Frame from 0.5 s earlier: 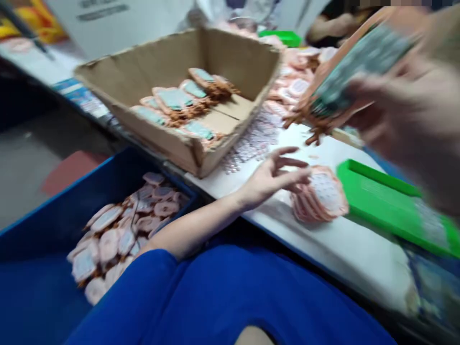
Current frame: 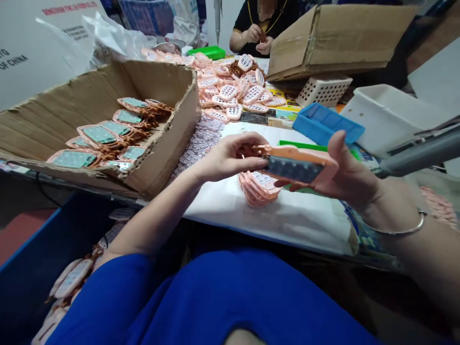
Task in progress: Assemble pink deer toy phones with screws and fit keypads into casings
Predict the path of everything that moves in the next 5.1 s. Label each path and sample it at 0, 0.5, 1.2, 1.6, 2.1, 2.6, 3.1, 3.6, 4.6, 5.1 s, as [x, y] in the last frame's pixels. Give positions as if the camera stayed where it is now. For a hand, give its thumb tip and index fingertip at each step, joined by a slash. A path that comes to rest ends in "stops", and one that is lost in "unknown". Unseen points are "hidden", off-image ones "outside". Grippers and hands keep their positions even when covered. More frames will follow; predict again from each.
pink deer toy phone body with antlers: [296, 167] [294, 173] [257, 169] [266, 163] [276, 186] [296, 215] [301, 216] [294, 205] [314, 223] [312, 217]
grey electric screwdriver: [424, 155] [424, 155] [424, 155] [424, 155] [424, 155] [424, 155] [424, 155] [424, 155] [444, 118] [450, 106]
left hand: [272, 167]/[266, 154] [270, 160]/[270, 139] [224, 128]/[219, 132] [233, 142]/[229, 139] [278, 184]/[275, 171] [292, 211]/[290, 198] [292, 209]/[294, 196] [287, 203]/[280, 195] [324, 195]/[322, 199] [335, 206]/[318, 200]
right hand: [337, 127]/[277, 162] [294, 159]/[272, 166] [252, 177]/[258, 158] [258, 175]/[265, 149] [266, 202]/[278, 170] [306, 199]/[295, 197] [297, 199]/[287, 192] [303, 196]/[292, 188] unknown

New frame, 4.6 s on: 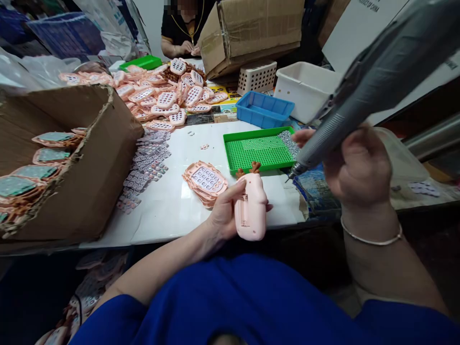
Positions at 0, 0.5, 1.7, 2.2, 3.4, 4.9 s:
pink deer toy phone body with antlers: [251, 206] [257, 198] stops
grey electric screwdriver: [309, 80] [319, 72] [335, 119] [308, 117] [323, 83] [332, 118]
left hand: [251, 178]/[255, 181] [267, 184]/[260, 181] [265, 186]/[255, 178] [265, 188]/[255, 180] [267, 183]/[256, 179] [264, 185]/[253, 178]

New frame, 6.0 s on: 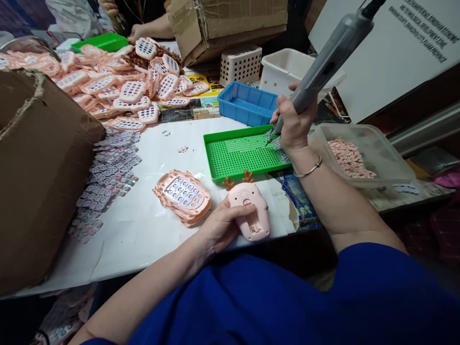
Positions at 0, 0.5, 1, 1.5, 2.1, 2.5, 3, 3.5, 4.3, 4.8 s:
grey electric screwdriver: [323, 67] [315, 74] [379, 111] [425, 203] [405, 222] [406, 159] [319, 73] [320, 75] [386, 106] [373, 215]
left hand: [260, 207]/[256, 198] [262, 210]/[259, 196] [260, 215]/[255, 195] [260, 215]/[255, 193] [258, 214]/[253, 191] [260, 215]/[256, 194] [261, 211]/[254, 193] [259, 210]/[253, 189] stops
right hand: [275, 98]/[284, 90] [270, 102]/[278, 94] [338, 100]/[336, 93] [333, 213]/[334, 161] [311, 229]/[323, 192] [319, 193]/[305, 154] [276, 97]/[289, 78] [275, 100]/[286, 91] [322, 108]/[327, 98] [284, 231]/[293, 184]

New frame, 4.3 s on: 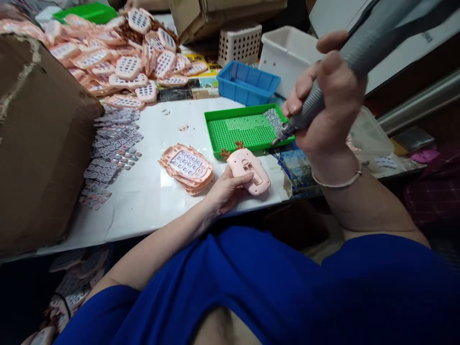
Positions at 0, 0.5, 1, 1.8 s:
pink deer toy phone body with antlers: [249, 172] [246, 172] [247, 172] [158, 210]
grey electric screwdriver: [363, 56] [345, 130] [354, 117] [287, 107]
left hand: [256, 175]/[252, 162] [257, 176]/[252, 161] [258, 179]/[255, 160] [130, 165]/[192, 181]
right hand: [315, 59]/[320, 59] [282, 160]/[289, 133] [274, 173]/[276, 148] [213, 198]/[221, 145]

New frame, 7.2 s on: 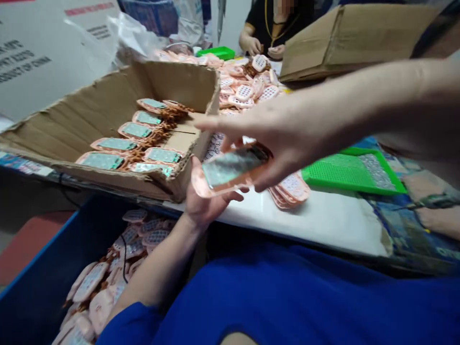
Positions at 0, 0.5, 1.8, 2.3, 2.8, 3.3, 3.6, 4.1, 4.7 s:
pink deer toy phone body with antlers: [230, 170] [302, 146] [279, 177] [298, 184] [310, 190] [321, 201] [333, 213] [336, 220] [341, 221]
left hand: [208, 151]/[241, 161] [289, 151]/[287, 140] [267, 176]/[254, 171] [301, 187]/[296, 176] [312, 195]/[301, 180] [319, 207]/[321, 185] [329, 216]/[329, 197] [325, 215]/[319, 199] [333, 213]/[322, 201]
right hand: [217, 159]/[209, 114] [349, 152]/[325, 115] [272, 181]/[274, 159] [287, 198]/[284, 162] [300, 209]/[306, 166] [331, 216]/[327, 175] [354, 209]/[327, 202] [333, 206]/[333, 205] [339, 204]/[338, 210]

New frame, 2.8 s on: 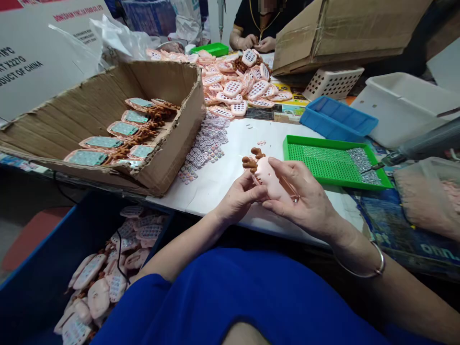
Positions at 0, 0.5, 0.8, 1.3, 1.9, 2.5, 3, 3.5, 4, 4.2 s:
pink deer toy phone body with antlers: [272, 182] [280, 191] [290, 204] [296, 211] [301, 212] [289, 205] [288, 212] [285, 202] [290, 205] [290, 205]
left hand: [268, 186]/[271, 173] [277, 198]/[285, 177] [285, 206]/[291, 189] [284, 205]/[286, 191] [290, 204]/[288, 193] [284, 202]/[284, 188] [286, 204]/[283, 195] [277, 205]/[274, 188] [285, 209]/[284, 192] [287, 207]/[281, 187]
right hand: [263, 200]/[266, 157] [285, 206]/[284, 166] [300, 198]/[289, 194] [291, 197]/[294, 196] [296, 194]/[300, 201] [290, 196]/[284, 190] [286, 197]/[286, 200] [288, 197]/[286, 193] [289, 193]/[286, 193] [291, 193]/[287, 191]

